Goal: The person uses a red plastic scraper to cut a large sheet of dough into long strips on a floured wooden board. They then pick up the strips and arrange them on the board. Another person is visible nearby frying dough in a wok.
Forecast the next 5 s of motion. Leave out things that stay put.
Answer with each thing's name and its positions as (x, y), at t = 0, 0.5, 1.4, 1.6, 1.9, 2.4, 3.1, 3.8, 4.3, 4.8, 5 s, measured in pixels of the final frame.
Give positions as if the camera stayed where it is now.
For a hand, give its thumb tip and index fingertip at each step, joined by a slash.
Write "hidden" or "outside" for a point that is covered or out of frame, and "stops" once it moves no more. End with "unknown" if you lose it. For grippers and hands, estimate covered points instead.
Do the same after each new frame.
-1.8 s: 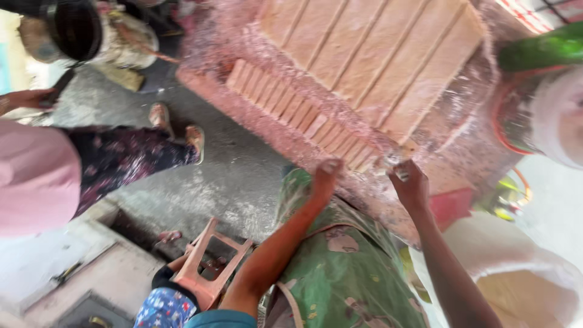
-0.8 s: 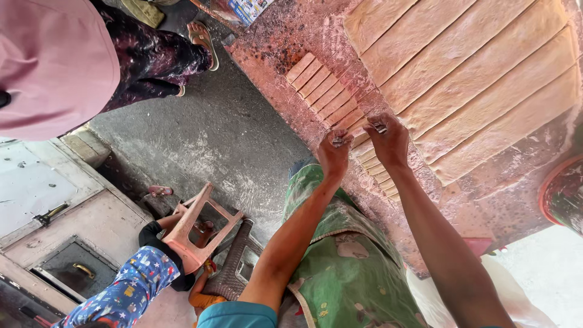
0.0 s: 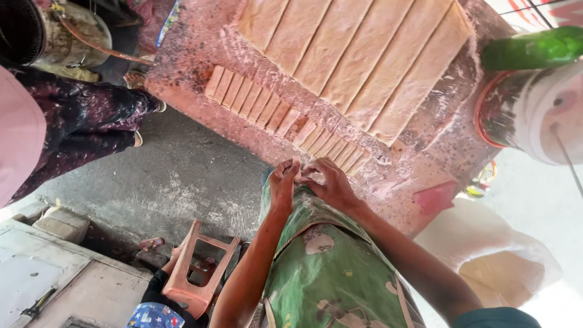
short dough strip: (301, 175) (361, 158) hidden hidden hidden hidden hidden hidden hidden hidden hidden
short dough strip: hidden hidden hidden (321, 155) (350, 156) (352, 135) hidden hidden hidden hidden hidden
short dough strip: hidden hidden hidden hidden hidden hidden (341, 150) (336, 131) hidden hidden hidden
short dough strip: hidden hidden hidden hidden hidden hidden hidden hidden (333, 135) (316, 112) (310, 110)
left hand: (296, 161)/(299, 161) (356, 165)/(354, 158) (330, 156)/(327, 155) (318, 148)/(319, 148) (349, 158)/(349, 155) (345, 147)/(337, 142) (337, 148)/(336, 147) (325, 135)/(314, 132) (327, 146)/(324, 147) (315, 124)/(310, 120) (309, 121)/(301, 119)
right hand: (308, 177)/(311, 169) (371, 156)/(373, 153) (331, 124)/(335, 116) (321, 154)/(323, 154) (356, 153)/(356, 146) (359, 129)/(364, 123) (344, 157)/(345, 148) (342, 116)/(343, 110) (337, 139)/(343, 137) (326, 111)/(326, 105) (320, 105)/(324, 100)

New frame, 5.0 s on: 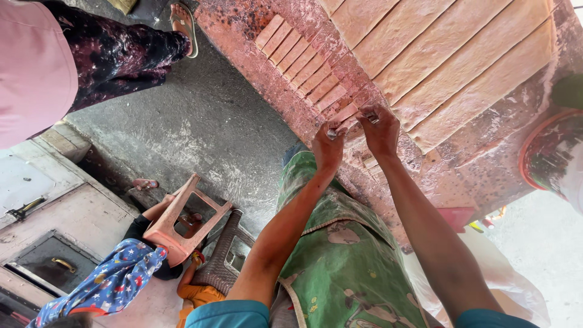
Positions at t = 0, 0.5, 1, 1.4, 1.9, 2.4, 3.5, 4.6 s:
short dough strip: hidden hidden hidden (316, 80) outside outside outside outside
left hand: (344, 129)/(336, 125) (333, 131)/(327, 128) (321, 139)/(318, 135) (320, 90)/(325, 97) (278, 23)/(281, 19) (261, 25)/(258, 19) (316, 68)/(309, 65) (300, 27)/(293, 23)
right hand: (360, 117)/(365, 113) (360, 116)/(365, 108) (356, 94)/(359, 87) (327, 88)/(330, 82) (292, 4)/(295, 1) (301, 7)/outside (339, 44)/(345, 42) (313, 9)/(320, 3)

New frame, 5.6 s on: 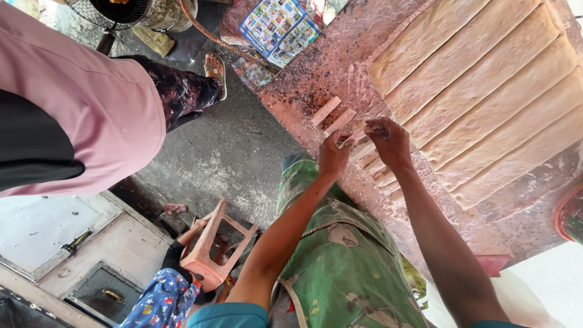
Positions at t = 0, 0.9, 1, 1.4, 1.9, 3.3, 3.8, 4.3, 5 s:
thin wooden stick: hidden outside outside (578, 312) (405, 235) (386, 227) (387, 237) (380, 228) (375, 224)
short dough strip: (356, 136) (343, 162) stops
left hand: (352, 141)/(348, 135) (286, 168)/(284, 165) (297, 166)/(296, 162) (424, 249)/(427, 237) (377, 254)/(380, 248) (355, 240)/(352, 240) (360, 254)/(351, 259) (354, 241)/(347, 245) (348, 241)/(337, 244)
right hand: (367, 132)/(369, 123) (547, 256)/(555, 274) outside (511, 320)/(516, 319) (421, 275)/(422, 269) (415, 221)/(420, 226) (416, 221)/(420, 226) (411, 219)/(417, 221) (408, 213)/(411, 219)

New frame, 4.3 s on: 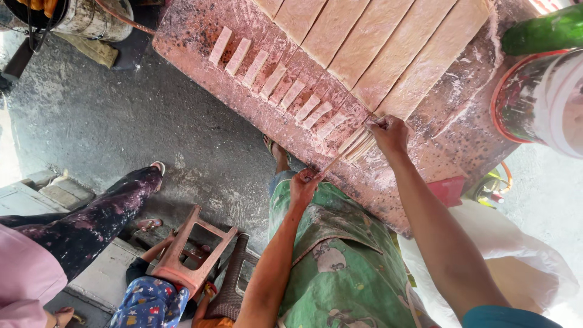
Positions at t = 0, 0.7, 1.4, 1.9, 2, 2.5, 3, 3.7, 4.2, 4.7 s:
thin wooden stick: (344, 152) (333, 144) (329, 142) (316, 137) (313, 138) (315, 130) (315, 116) (310, 111) (300, 99) (293, 98)
left hand: (322, 175)/(317, 181) (309, 169)/(300, 177) (304, 163)/(297, 169) (287, 156)/(277, 164) (287, 157)/(277, 165) (292, 152)/(285, 159) (292, 142)/(282, 154) (290, 138)/(282, 148) (278, 124)/(270, 136) (272, 124)/(266, 134)
right hand: (369, 126)/(377, 129) (360, 117)/(366, 122) (356, 115)/(363, 113) (347, 109)/(351, 116) (346, 108)/(349, 114) (341, 99)/(346, 101) (342, 83)/(346, 88) (338, 79)/(343, 80) (326, 60)/(330, 66) (314, 59)/(320, 61)

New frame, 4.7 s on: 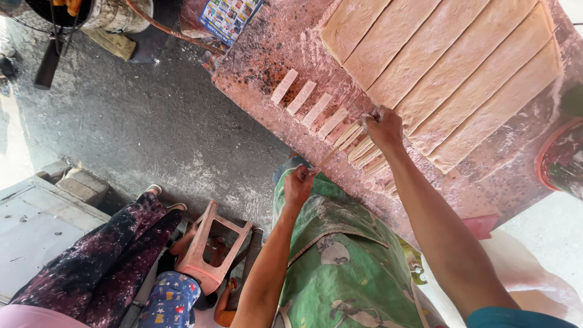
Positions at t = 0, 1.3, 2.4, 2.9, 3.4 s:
thin wooden stick: (339, 149) (324, 128) (308, 119) (297, 101) (296, 104)
left hand: (316, 171)/(308, 178) (300, 154)/(292, 164) (286, 141)/(276, 155) (273, 130)/(268, 141) (274, 134)/(267, 145)
right hand: (367, 119)/(372, 120) (348, 88)/(353, 91) (328, 73)/(333, 78) (321, 65)/(326, 72) (322, 71)/(329, 74)

